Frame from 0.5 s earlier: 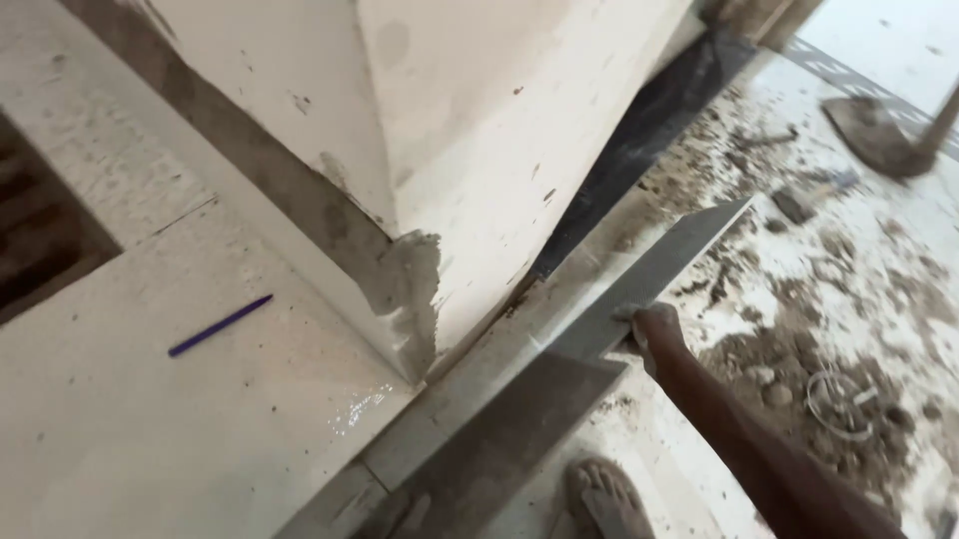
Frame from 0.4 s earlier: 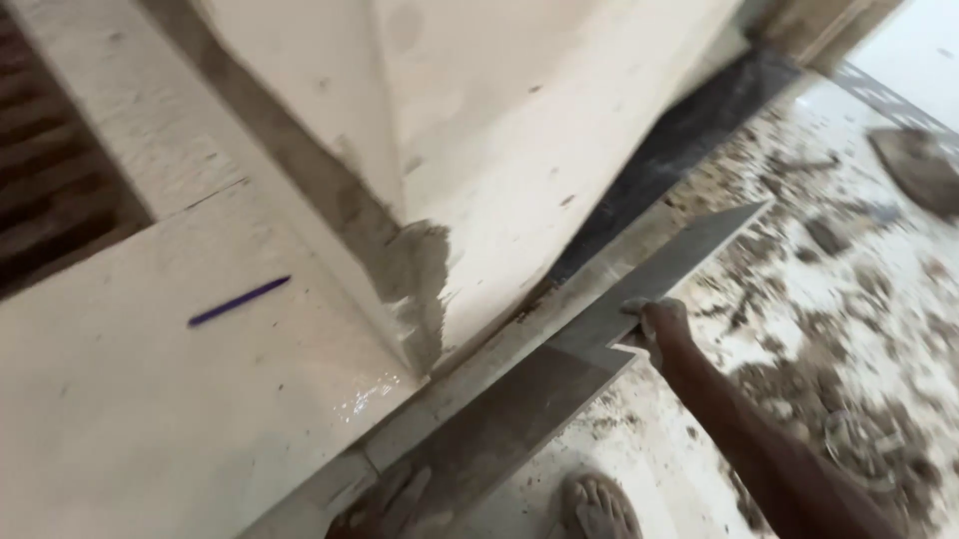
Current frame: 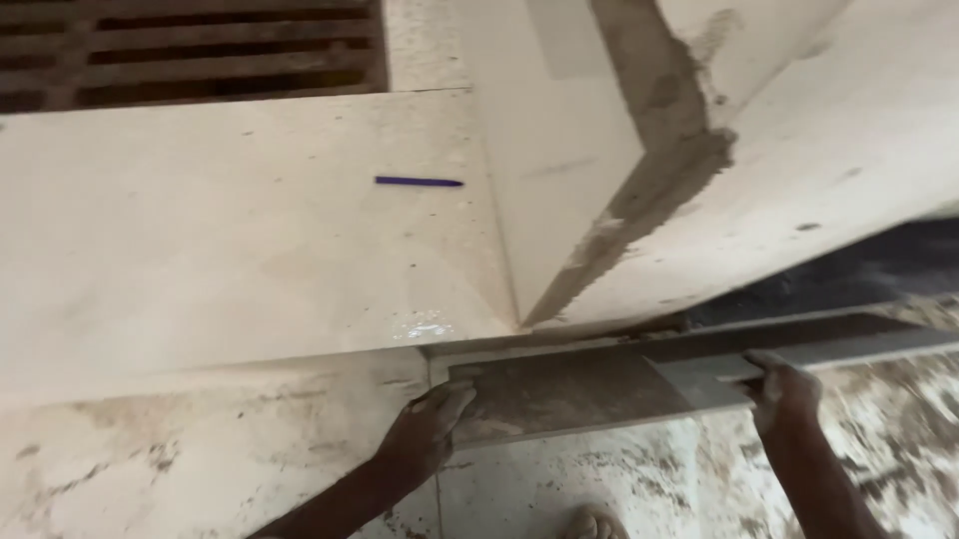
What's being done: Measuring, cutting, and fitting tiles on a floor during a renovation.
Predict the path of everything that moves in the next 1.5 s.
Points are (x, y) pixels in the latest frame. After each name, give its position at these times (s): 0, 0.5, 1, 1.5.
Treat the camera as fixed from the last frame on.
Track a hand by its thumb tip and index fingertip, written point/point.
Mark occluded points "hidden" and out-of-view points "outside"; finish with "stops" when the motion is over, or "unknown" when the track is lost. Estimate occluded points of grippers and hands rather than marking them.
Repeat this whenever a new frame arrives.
long grey-brown cut tile: (659, 380) (645, 365) (634, 343) (663, 327)
left hand: (443, 434)/(471, 394) (425, 447)/(434, 388) (425, 407)/(422, 366) (443, 384)/(426, 361)
right hand: (767, 365)/(755, 356) (736, 360)/(721, 345) (750, 323)/(732, 324) (754, 325)/(749, 321)

